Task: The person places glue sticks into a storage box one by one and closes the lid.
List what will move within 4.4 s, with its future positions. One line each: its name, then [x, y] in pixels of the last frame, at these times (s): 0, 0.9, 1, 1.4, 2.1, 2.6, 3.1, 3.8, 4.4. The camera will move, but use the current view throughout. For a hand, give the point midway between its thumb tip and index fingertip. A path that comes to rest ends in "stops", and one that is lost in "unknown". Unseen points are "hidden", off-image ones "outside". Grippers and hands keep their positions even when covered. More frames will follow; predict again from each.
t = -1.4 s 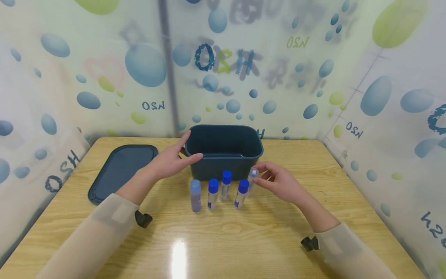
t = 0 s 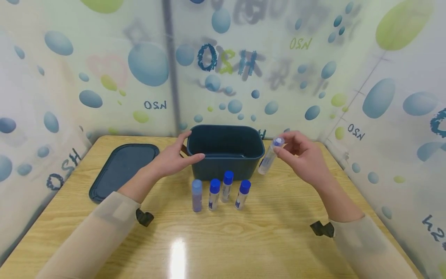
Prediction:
clear glue stick with pale cap: [270, 157] [251, 132] [247, 132] [233, 132] [217, 136] [210, 138] [211, 143] [208, 146] [207, 145]
right hand: [273, 145] [251, 120] [247, 120] [232, 120] [214, 125] [207, 129] [207, 135] [203, 138] [204, 134]

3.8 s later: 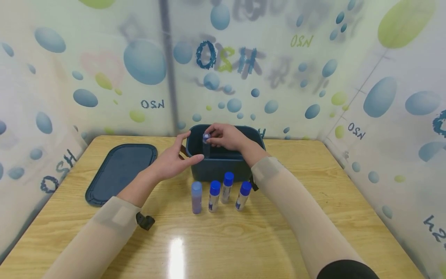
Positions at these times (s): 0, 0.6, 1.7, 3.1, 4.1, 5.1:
clear glue stick with dark blue cap: [243, 196] [243, 196] [243, 196] [243, 196] [243, 196] [258, 169]
right hand: [203, 138] [203, 134] [222, 115] [242, 184] [241, 190] [258, 160]

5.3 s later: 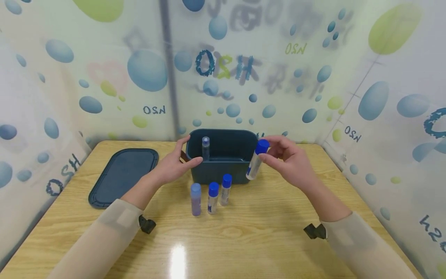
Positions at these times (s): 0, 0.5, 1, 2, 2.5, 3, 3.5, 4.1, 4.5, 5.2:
clear glue stick with dark blue cap: [257, 160] [254, 140] [243, 133] [222, 140] [219, 142] [220, 147] stops
right hand: [257, 150] [254, 129] [241, 121] [218, 130] [215, 132] [216, 140] [216, 141] [216, 142] [215, 137] [217, 118]

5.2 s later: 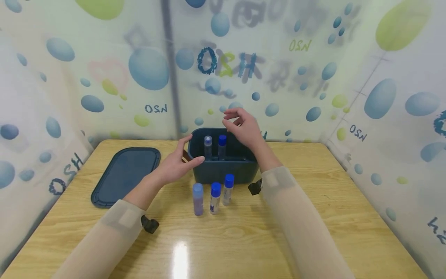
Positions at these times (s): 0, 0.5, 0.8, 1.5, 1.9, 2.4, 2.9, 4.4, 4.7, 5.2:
clear glue stick with dark blue cap: [228, 189] [228, 189] [228, 189] [228, 189] [228, 189] [229, 190] [238, 184] [258, 136] [255, 133] [249, 136]
right hand: [220, 117] [229, 141] [237, 160] [229, 180] [225, 183] [225, 184] [235, 178] [258, 126] [254, 122] [246, 127]

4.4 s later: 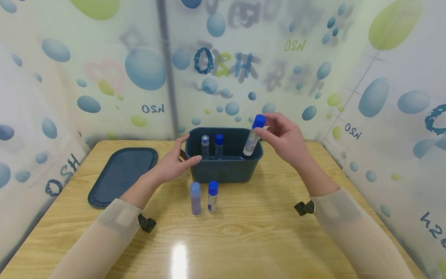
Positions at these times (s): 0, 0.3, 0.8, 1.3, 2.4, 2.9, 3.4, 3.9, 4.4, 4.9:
clear glue stick with dark blue cap: [254, 135] [251, 132] [246, 135] [239, 138] [234, 147] stops
right hand: [254, 125] [250, 122] [243, 126] [237, 127] [232, 139] [232, 139] [231, 138] [231, 137] [235, 128] [243, 128]

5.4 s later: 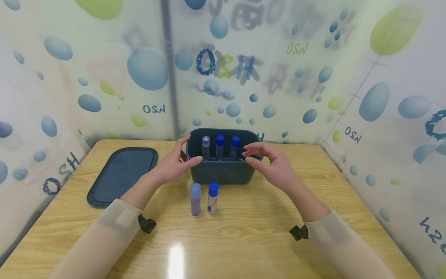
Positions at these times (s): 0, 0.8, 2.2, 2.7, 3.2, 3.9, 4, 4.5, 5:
clear glue stick with dark blue cap: [213, 198] [213, 198] [213, 198] [219, 196] [232, 179] [240, 145] [241, 142] [245, 137] [237, 143]
right hand: [242, 154] [219, 185] [209, 193] [217, 189] [231, 173] [242, 137] [244, 133] [245, 128] [234, 132]

